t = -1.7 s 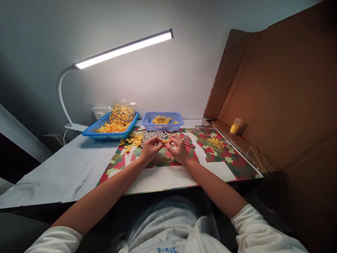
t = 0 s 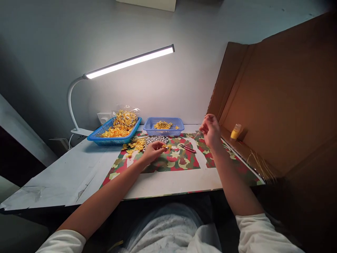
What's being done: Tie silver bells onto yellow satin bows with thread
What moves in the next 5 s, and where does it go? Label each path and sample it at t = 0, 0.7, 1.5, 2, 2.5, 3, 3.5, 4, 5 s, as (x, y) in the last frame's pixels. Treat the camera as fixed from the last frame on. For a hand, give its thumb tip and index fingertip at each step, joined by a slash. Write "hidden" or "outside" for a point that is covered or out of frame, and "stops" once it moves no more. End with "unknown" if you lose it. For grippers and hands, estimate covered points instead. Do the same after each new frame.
yellow satin bow: (167, 147) (165, 148) (167, 167) (172, 165) (171, 167) stops
needle with gold thread: (190, 137) (169, 148) (183, 135) (182, 135) (185, 131) (202, 114) hidden hidden (173, 147)
left hand: (167, 149)/(165, 149) (168, 149)/(167, 150) (167, 172)/(165, 176) (173, 172)/(170, 175) (214, 193)/(230, 177) (261, 244)/(275, 236) (182, 145)/(181, 146) (172, 151)/(172, 148) (143, 135)/(145, 135)
right hand: (204, 117)/(204, 120) (166, 150)/(168, 150) (183, 125)/(182, 126) (182, 132)/(184, 133) (188, 129)/(187, 130) (209, 100)/(202, 98) (100, 206)/(73, 205) (128, 195)/(119, 192) (174, 148)/(173, 149)

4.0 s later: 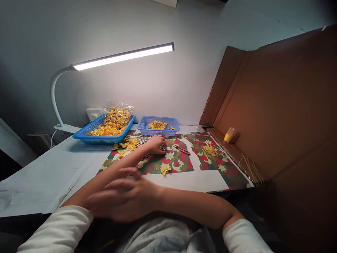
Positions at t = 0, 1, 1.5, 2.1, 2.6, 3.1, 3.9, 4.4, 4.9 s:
small silver bell: hidden hidden (140, 145) (164, 148) (161, 147) (160, 144) stops
left hand: (166, 151)/(166, 148) (136, 134)/(138, 135) (139, 144)/(134, 146) (166, 151)/(160, 153) (163, 150)/(160, 154) (162, 143)/(163, 143) stops
right hand: (117, 199)/(107, 196) (169, 149)/(167, 150) (168, 148)/(167, 150) (168, 145)/(165, 145) (172, 145)/(169, 147) (166, 146)/(167, 146) (161, 147)/(165, 149) (160, 147)/(165, 149) (162, 146)/(166, 146)

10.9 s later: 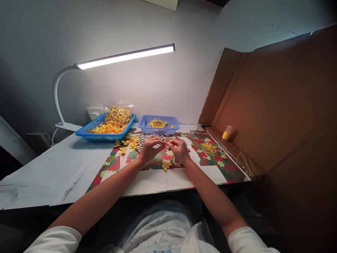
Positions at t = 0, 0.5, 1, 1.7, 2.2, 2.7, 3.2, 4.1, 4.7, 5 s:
yellow satin bow: (166, 166) (166, 166) (166, 166) (166, 166) (166, 166) (166, 166) (166, 166) (166, 166) (169, 164) (169, 154)
needle with gold thread: (168, 144) (168, 145) (168, 144) (168, 143) (168, 144) (168, 144) (168, 145) (169, 146) (170, 154) (172, 154)
left hand: (167, 145)/(167, 145) (168, 145)/(166, 147) (167, 144)/(166, 146) (168, 146)/(168, 145) (168, 146)/(167, 145) (167, 145)/(166, 144) (168, 145)/(166, 146) (168, 145)/(166, 149) (166, 169)/(164, 166) (169, 158)/(165, 158)
right hand: (169, 144)/(168, 148) (168, 144)/(167, 148) (168, 144)/(166, 147) (169, 143)/(167, 148) (169, 144)/(167, 148) (169, 143)/(167, 148) (168, 144)/(167, 148) (169, 147)/(171, 151) (172, 155)/(174, 158) (171, 156)/(174, 159)

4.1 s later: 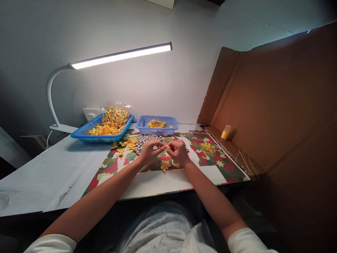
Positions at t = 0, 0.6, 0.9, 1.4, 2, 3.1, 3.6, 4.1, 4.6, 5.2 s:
yellow satin bow: (165, 166) (168, 165) (168, 155) (169, 152) (171, 151) (169, 151) (170, 151) (170, 157) (169, 156) (166, 152)
needle with gold thread: (168, 146) (169, 155) (171, 155) (172, 151) (173, 150) (172, 150) (171, 150) (172, 157) (174, 149) (179, 147)
left hand: (166, 146)/(165, 149) (165, 170)/(162, 167) (168, 159)/(163, 159) (171, 156)/(166, 156) (170, 152)/(169, 153) (172, 153)/(170, 153) (170, 153)/(166, 155) (170, 160)/(166, 162) (169, 157)/(166, 159) (164, 153)/(164, 154)
right hand: (168, 148)/(170, 152) (171, 156)/(172, 159) (170, 157)/(173, 160) (171, 152)/(173, 155) (171, 152)/(173, 156) (172, 152)/(173, 156) (171, 153)/(168, 151) (173, 157)/(174, 165) (174, 146)/(175, 149) (189, 138)/(189, 143)

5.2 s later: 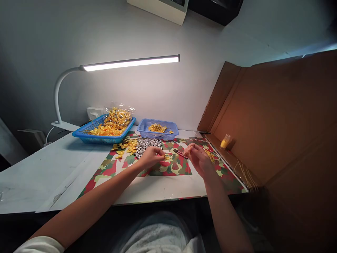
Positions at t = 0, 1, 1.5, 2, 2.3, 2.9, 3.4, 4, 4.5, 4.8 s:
yellow satin bow: (166, 157) (164, 159) (162, 157) (162, 154) (160, 147) (159, 141) (154, 138) (163, 149) (169, 159) (163, 146)
needle with gold thread: (180, 153) (184, 143) (186, 145) (183, 139) (180, 149) (169, 168) (170, 156) (174, 146) (164, 146) (169, 143)
left hand: (164, 158)/(164, 159) (161, 159)/(159, 161) (160, 157)/(158, 160) (159, 154)/(158, 157) (160, 146)/(157, 148) (160, 142)/(154, 144) (154, 138)/(148, 140) (162, 151)/(158, 150) (169, 159)/(162, 158) (162, 147)/(158, 148)
right hand: (191, 145)/(190, 151) (199, 128)/(196, 125) (201, 131)/(201, 130) (195, 117)/(195, 121) (201, 139)/(199, 143) (175, 181)/(174, 183) (178, 167)/(178, 167) (183, 144)/(179, 145) (165, 144)/(161, 143) (173, 142)/(171, 141)

